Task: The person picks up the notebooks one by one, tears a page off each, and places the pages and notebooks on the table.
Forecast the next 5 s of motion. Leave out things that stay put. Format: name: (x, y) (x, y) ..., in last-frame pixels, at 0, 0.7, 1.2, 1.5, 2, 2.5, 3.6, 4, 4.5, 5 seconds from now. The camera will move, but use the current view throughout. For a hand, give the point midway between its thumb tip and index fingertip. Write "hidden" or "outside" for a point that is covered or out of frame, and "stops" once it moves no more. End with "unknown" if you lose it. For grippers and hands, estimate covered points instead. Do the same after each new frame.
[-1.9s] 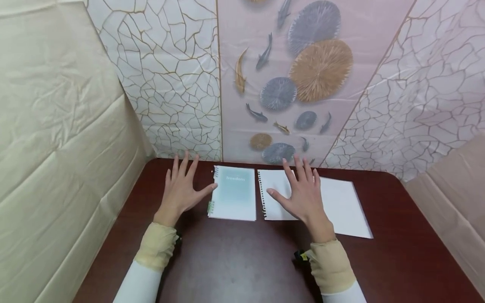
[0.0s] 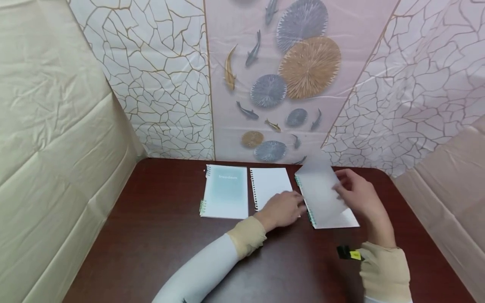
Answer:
spiral notebook with translucent cover: (326, 197) (322, 200) (319, 201) (319, 200) (318, 200) (314, 200) stops
left hand: (309, 200) (277, 181) (308, 199) (312, 197) stops
right hand: (336, 179) (285, 192) (324, 177) (330, 179) (328, 179) unknown

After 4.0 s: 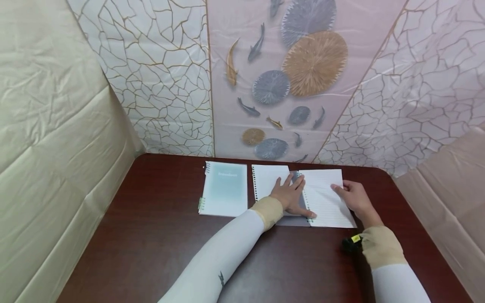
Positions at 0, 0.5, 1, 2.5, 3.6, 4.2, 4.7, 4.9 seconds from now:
white page with punched edge: (326, 199) (326, 198) (326, 199) (331, 198) (342, 203) (373, 200) (372, 207) (371, 207)
right hand: (336, 186) (339, 188) (339, 190) (353, 199) (365, 203) (394, 202) (395, 207) (397, 205)

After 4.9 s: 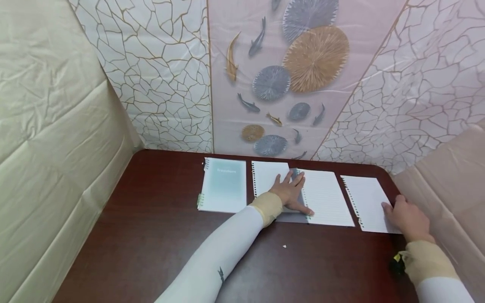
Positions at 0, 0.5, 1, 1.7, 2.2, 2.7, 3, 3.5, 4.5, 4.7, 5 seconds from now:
white page with punched edge: (369, 204) (379, 205) stops
left hand: (312, 193) (312, 191) (278, 172) (273, 170) (271, 166) (271, 172) (271, 172) (271, 174) (276, 174) (276, 167) (278, 158)
right hand: (395, 202) (336, 189) (322, 199) stops

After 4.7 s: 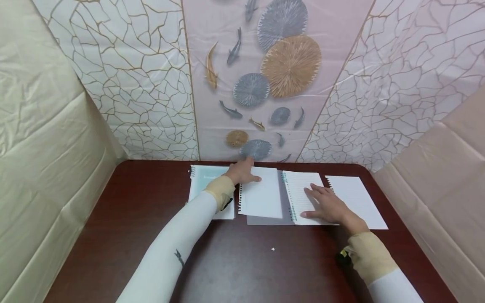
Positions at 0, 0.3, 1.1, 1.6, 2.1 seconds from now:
spiral notebook with translucent cover: (301, 198) (300, 198) (309, 195) (309, 194) (312, 197)
left hand: (262, 170) (263, 161) (313, 184) (302, 200) (300, 202)

